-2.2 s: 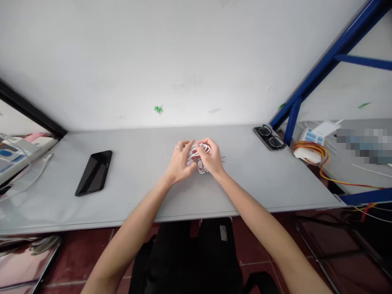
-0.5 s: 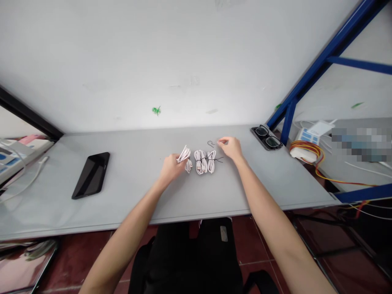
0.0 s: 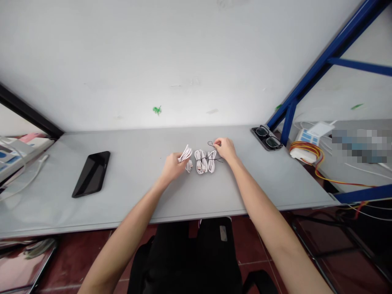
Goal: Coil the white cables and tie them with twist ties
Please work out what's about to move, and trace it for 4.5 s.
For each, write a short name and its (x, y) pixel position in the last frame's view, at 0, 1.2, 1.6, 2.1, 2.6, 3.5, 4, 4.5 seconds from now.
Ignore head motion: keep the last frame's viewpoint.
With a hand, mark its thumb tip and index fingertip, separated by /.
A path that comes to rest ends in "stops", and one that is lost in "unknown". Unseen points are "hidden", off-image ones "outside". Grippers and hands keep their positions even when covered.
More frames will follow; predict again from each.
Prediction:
black twist tie: (211, 144) (192, 145) (195, 141) (186, 143) (185, 153) (187, 155) (188, 155) hidden
left hand: (189, 157)/(181, 164) (188, 151)/(188, 156) (187, 151)/(181, 158) (194, 162)/(184, 165) (185, 144)/(183, 161) stops
right hand: (214, 145)/(213, 146) (198, 151)/(198, 153) (201, 149)/(202, 151) (194, 150)/(193, 156) (197, 156)/(194, 164) (188, 155)/(187, 160) (190, 156)/(189, 163) (187, 154)/(190, 164)

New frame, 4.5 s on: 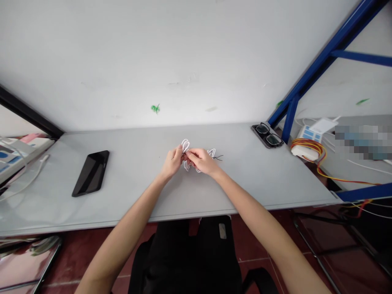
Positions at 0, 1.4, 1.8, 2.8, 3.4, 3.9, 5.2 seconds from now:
coiled white cable: (184, 149) (187, 150) (186, 153) (186, 149) (186, 149) (184, 150) (176, 150)
left hand: (183, 144)/(182, 159) (187, 146)/(184, 161) (188, 150)/(183, 162) (187, 146)/(184, 160) (185, 147)/(183, 161) (184, 145)/(179, 162) (177, 153)/(176, 160)
right hand: (186, 152)/(189, 163) (188, 155)/(193, 164) (189, 156)/(193, 166) (187, 153)/(191, 162) (188, 152)/(191, 161) (188, 156)/(189, 158) (214, 146)/(213, 149)

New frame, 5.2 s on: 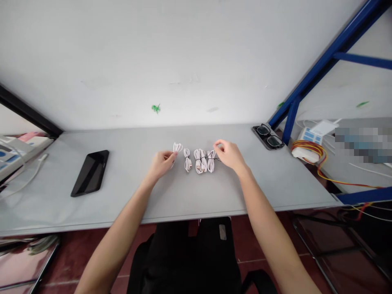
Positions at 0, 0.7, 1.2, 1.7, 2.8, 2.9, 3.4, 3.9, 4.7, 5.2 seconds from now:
coiled white cable: (198, 162) (193, 156) stops
coiled white cable: (204, 163) (197, 154) stops
coiled white cable: (211, 161) (204, 152) (204, 153) (204, 153) (204, 153) (204, 153) (204, 153) (204, 153) (204, 153) (211, 148)
black twist tie: (214, 159) (204, 151) (208, 150) (208, 150) (208, 150) (208, 150) (208, 150) (208, 150) (204, 151) (212, 146)
left hand: (178, 153)/(176, 161) (184, 159)/(182, 155) (168, 154)/(166, 144) (170, 158)/(167, 147) (170, 158)/(167, 147) (170, 158)/(167, 147) (171, 157)/(167, 147) (170, 148)/(170, 152) (178, 155)/(178, 159) (178, 155)/(179, 159)
right hand: (215, 147)/(214, 150) (198, 162)/(202, 153) (215, 150)/(214, 142) (214, 155)/(215, 144) (214, 154)/(215, 144) (214, 154)/(215, 144) (214, 154)/(215, 144) (214, 143)/(212, 146) (204, 152)/(207, 155) (212, 146)/(214, 146)

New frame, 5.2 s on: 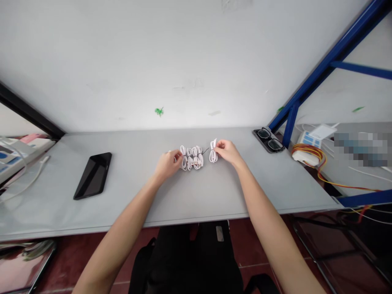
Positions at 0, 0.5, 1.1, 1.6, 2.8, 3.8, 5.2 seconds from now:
coiled white cable: (213, 151) (204, 147) (193, 150) (195, 151) (196, 151) (195, 151) (188, 149)
black twist tie: (214, 149) (206, 144) (197, 149) (197, 153) (197, 153) (197, 152) (192, 150)
left hand: (181, 157)/(182, 161) (193, 155)/(195, 150) (194, 156)/(193, 155) (193, 157)/(192, 152) (196, 157)/(195, 153) (200, 158)/(199, 160) (194, 152)/(190, 159)
right hand: (214, 149)/(216, 149) (207, 144)/(210, 146) (203, 143)/(200, 150) (200, 150)/(202, 156) (199, 153)/(200, 157) (199, 149)/(201, 153) (198, 149)/(197, 153)

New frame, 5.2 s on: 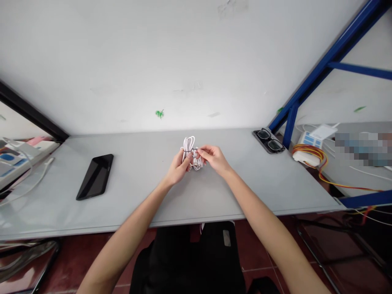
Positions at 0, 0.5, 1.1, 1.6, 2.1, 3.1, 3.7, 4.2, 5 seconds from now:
coiled white cable: (187, 150) (197, 160) (185, 153) (188, 153) (193, 153) (213, 158) hidden hidden (206, 149)
black twist tie: (192, 151) (202, 162) (214, 145) (210, 146) (211, 144) (212, 141) stops
left hand: (194, 153)/(190, 160) (200, 163)/(197, 168) (190, 155)/(187, 161) (194, 156)/(190, 162) (199, 159)/(196, 165) (177, 159)/(179, 158) (179, 160)/(182, 159) stops
right hand: (197, 150)/(197, 154) (198, 151)/(197, 153) (220, 141)/(218, 143) (218, 145)/(216, 147) (201, 145)/(198, 142) (211, 156)/(210, 150) (200, 160)/(206, 165) (202, 155)/(204, 159) (205, 154)/(207, 151)

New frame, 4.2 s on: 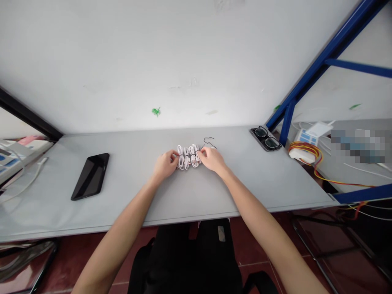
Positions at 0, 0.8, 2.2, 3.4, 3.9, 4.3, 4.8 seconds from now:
coiled white cable: (198, 155) (198, 155) (197, 153) (190, 152) (197, 155) (193, 152) (191, 153)
left hand: (178, 158)/(179, 158) (178, 158)/(179, 158) (183, 155)/(178, 155) (190, 155)/(192, 152) (193, 160)/(196, 156) (193, 158)/(194, 154) (195, 160)/(195, 159)
right hand: (199, 153)/(201, 157) (203, 153)/(204, 149) (202, 155)/(206, 158) (201, 141)/(195, 157) (198, 153)/(200, 159) (195, 155)/(198, 160) (195, 160)/(195, 163)

